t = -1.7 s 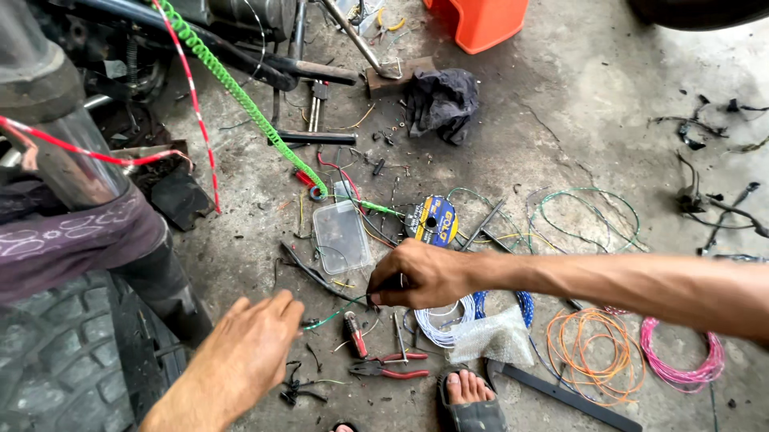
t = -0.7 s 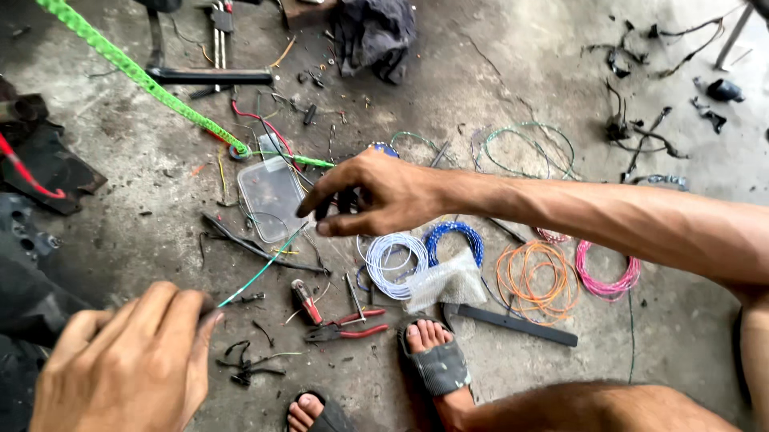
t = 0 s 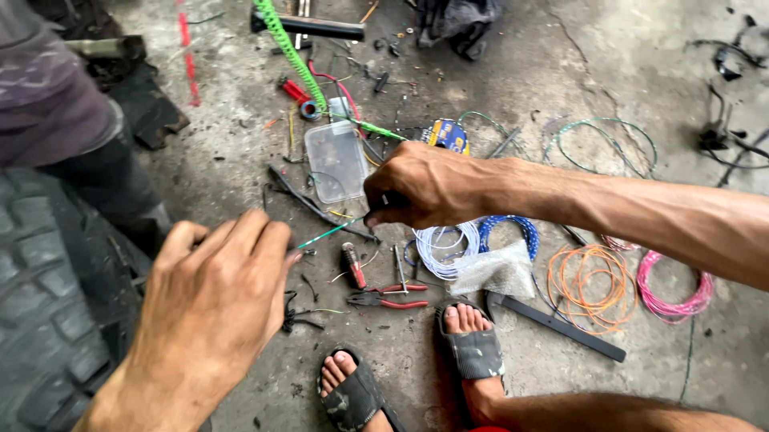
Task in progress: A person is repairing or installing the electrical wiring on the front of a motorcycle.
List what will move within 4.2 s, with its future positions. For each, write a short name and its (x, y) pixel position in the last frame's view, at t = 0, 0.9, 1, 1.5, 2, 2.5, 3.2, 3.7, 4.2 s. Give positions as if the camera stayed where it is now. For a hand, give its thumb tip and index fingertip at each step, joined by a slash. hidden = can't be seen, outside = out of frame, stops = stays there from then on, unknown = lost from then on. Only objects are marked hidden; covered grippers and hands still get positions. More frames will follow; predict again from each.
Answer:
short green wire piece: (327, 234) (313, 199) (308, 202) (299, 243) (320, 243) (322, 228) (313, 168) (296, 201) (301, 188)
left hand: (288, 256)/(276, 262) (274, 239)/(257, 246) (275, 242)/(256, 249) (264, 254)/(262, 246) (285, 272)/(294, 263) (297, 248)/(296, 252) (283, 198)/(254, 217) (292, 205)/(263, 221) (286, 208)/(272, 210)
right hand: (366, 224)/(381, 214) (358, 181)/(368, 181) (357, 188)/(362, 187) (336, 238)/(317, 229) (340, 227)/(323, 228) (337, 220)/(330, 216) (344, 166)/(345, 166) (303, 219)/(302, 203) (297, 206)/(294, 200)

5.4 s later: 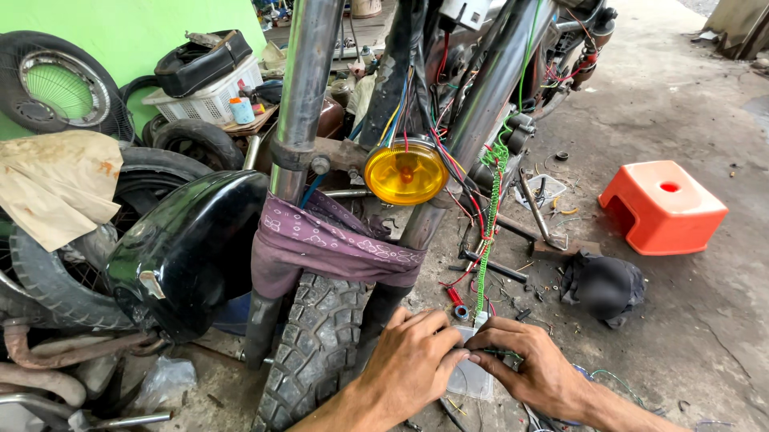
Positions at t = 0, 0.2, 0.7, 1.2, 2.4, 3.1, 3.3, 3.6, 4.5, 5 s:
short green wire piece: (469, 352) (468, 342) (469, 337) (470, 330) (487, 322) (470, 310) (470, 310) (495, 300) (429, 294) (450, 248)
red wire with stripped copper end: (477, 214) (477, 214) (477, 214) (477, 214) (477, 214) (477, 214) (477, 214) (477, 214) (477, 232) (484, 227)
red wire with white bands: (481, 252) (481, 252) (481, 252) (481, 252) (481, 252) (481, 252) (481, 252) (481, 252) (491, 223) (492, 229)
left hand: (467, 356)/(454, 351) (469, 349)/(460, 340) (461, 343)/(454, 339) (465, 330)/(461, 330) (464, 326)/(459, 323) (455, 311)/(451, 302) (448, 305)/(448, 299) (456, 317)/(455, 309) (425, 301)/(436, 298) (488, 257)/(495, 259)
right hand: (470, 358)/(467, 353) (471, 351)/(468, 344) (472, 341)/(473, 335) (472, 339)/(470, 335) (474, 330)/(481, 326) (478, 321)/(475, 315) (479, 322)/(476, 317) (499, 307)/(502, 310) (481, 269)/(476, 264) (493, 298)/(499, 298)

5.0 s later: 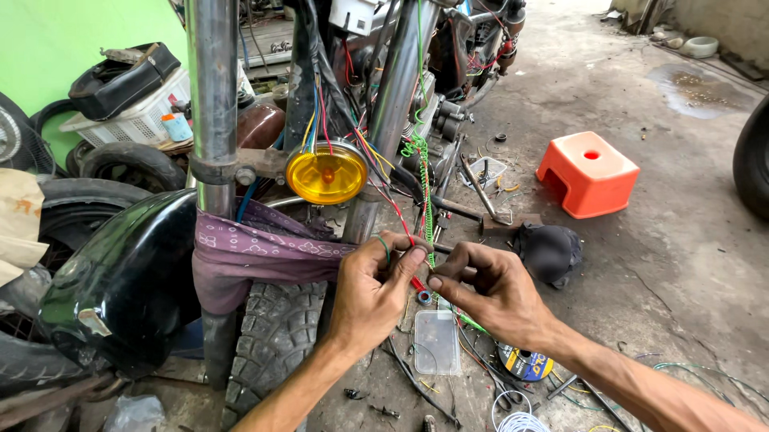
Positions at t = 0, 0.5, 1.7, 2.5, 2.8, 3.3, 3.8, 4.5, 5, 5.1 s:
short green wire piece: (383, 246) (361, 252) (352, 262) (350, 263) (349, 264) (350, 276) (346, 276) (338, 279) (345, 278) (345, 276)
red wire with stripped copper end: (404, 224) (392, 228) (387, 232) (388, 235) (386, 233) (384, 239) (382, 240) (383, 243) (387, 238) (386, 237)
left hand: (417, 249)/(425, 250) (406, 254)/(414, 252) (404, 256)/(400, 270) (404, 256)/(402, 266) (403, 258)/(402, 270) (407, 267)/(399, 279) (408, 263)/(398, 275) (405, 268)/(393, 283) stops
right hand: (432, 286)/(438, 285) (434, 250)/(406, 281) (436, 262)/(420, 264) (420, 263)/(418, 278) (422, 266)/(421, 278) (418, 285)/(420, 276) (418, 273)/(414, 288) (434, 263)/(422, 293) (418, 289)/(420, 281) (415, 286)/(419, 279)

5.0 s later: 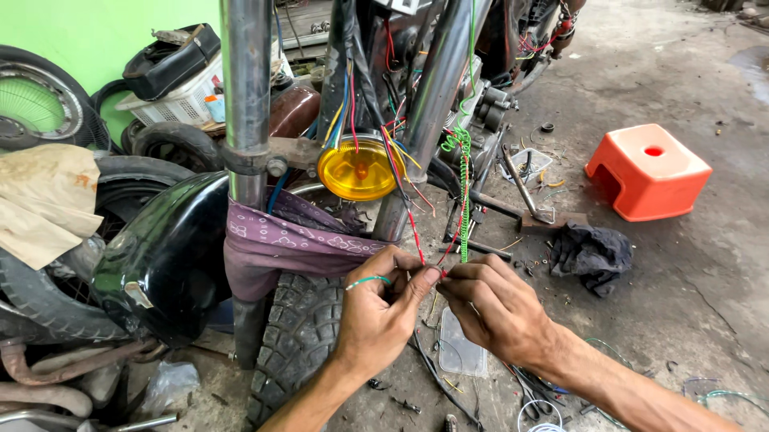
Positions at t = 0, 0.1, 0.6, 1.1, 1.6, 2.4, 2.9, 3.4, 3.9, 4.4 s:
short green wire piece: (370, 278) (370, 276) (366, 265) (429, 281) (452, 294) (468, 342) (451, 425) (465, 418) (460, 402) (459, 386)
red wire with white bands: (457, 230) (455, 232) (463, 227) (444, 245) stops
clear plastic box: (461, 348) (461, 348) (461, 348) (461, 348) (461, 348) (461, 348) (461, 348) (461, 348) (461, 348) (468, 331)
left hand: (434, 270)/(419, 286) (432, 268)/(419, 284) (429, 268)/(427, 280) (438, 311)/(442, 292) (447, 309)/(450, 308) (434, 366)/(449, 339) outside/(436, 429) outside (449, 417)/(454, 414) (492, 373)/(474, 352)
right hand: (447, 296)/(449, 288) (444, 292)/(449, 285) (462, 270)/(464, 268) (417, 287)/(415, 274) (465, 280)/(470, 286) (548, 348)/(555, 350) outside (518, 422)/(516, 413) (536, 425)/(545, 413) (528, 430)/(543, 403)

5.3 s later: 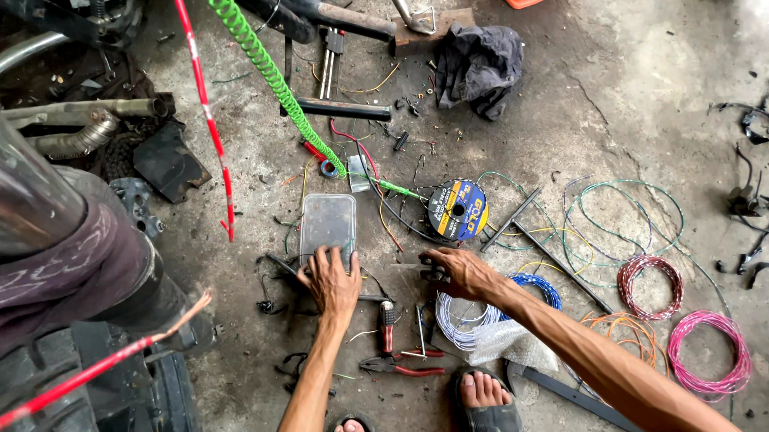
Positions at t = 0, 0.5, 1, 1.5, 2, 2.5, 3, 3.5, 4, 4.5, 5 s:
short green wire piece: (345, 252) (348, 255) (350, 258) (350, 258) (350, 258) (350, 258) (348, 277) (346, 293) (352, 276) (343, 282) (352, 310)
black-handled scissors: (423, 268) (422, 258) (426, 254) (427, 248) (424, 247) (475, 182) (437, 243) (420, 269) (412, 263) (415, 272) (419, 278)
clear plastic box: (328, 230) (338, 229) (342, 229) (342, 229) (342, 229) (342, 229) (338, 239) (326, 247) stops
hex key set in holder: (330, 55) (330, 55) (330, 55) (330, 55) (334, 68) (315, 78) stops
left hand: (353, 256)/(342, 251) (347, 214)/(342, 213) (359, 142)/(354, 145) (331, 170)/(319, 160) (345, 120)/(336, 110) (297, 140)/(277, 134) (364, 255)/(358, 254) (348, 276)/(340, 272) (347, 282)/(347, 279) (335, 300)/(333, 291) (341, 331)/(344, 326)
right hand: (433, 286)/(426, 259) (429, 269)/(423, 248) (428, 265)/(426, 247) (429, 261)/(427, 242) (432, 258)/(426, 237) (474, 191)/(477, 170) (434, 259)/(441, 232) (421, 290)/(421, 271) (420, 278)/(418, 256) (420, 281)/(421, 268) (435, 332)/(438, 312)

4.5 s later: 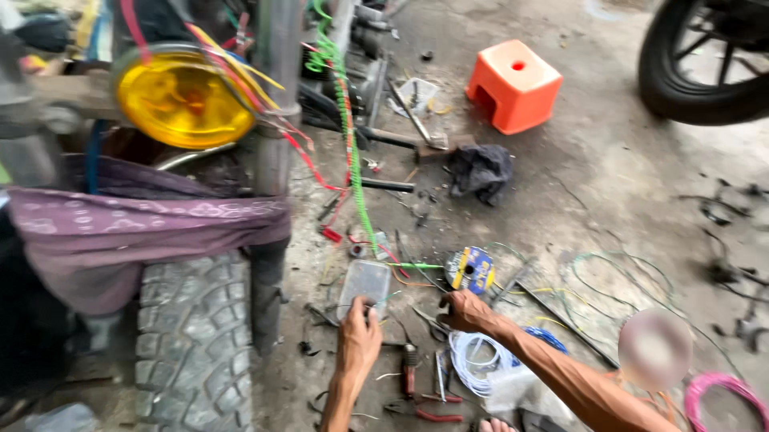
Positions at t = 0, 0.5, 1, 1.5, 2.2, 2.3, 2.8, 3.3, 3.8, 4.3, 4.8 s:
short green wire piece: (380, 305) (384, 339) (361, 355) stops
bubble wrap piece: (523, 390) (523, 390) (517, 394) (485, 335) (301, 383) (287, 389) (298, 387) stops
left hand: (374, 313)/(373, 307) (375, 349)/(377, 346) (459, 371)/(458, 350) (468, 382)/(475, 360) (332, 402)/(316, 406) (325, 416)/(296, 426) (355, 410)/(326, 399) (463, 374)/(462, 339) (472, 362)/(475, 348) (464, 347)/(465, 344) (464, 351)/(463, 337)
right hand: (441, 319)/(442, 309) (453, 352)/(455, 336) (536, 390)/(530, 375) (495, 331)/(497, 321) (445, 378)/(451, 371) (462, 373)/(471, 353) (476, 358)/(475, 355) (477, 359)/(478, 357) (495, 345)/(496, 341) (485, 337)/(485, 330) (489, 327)/(485, 327)

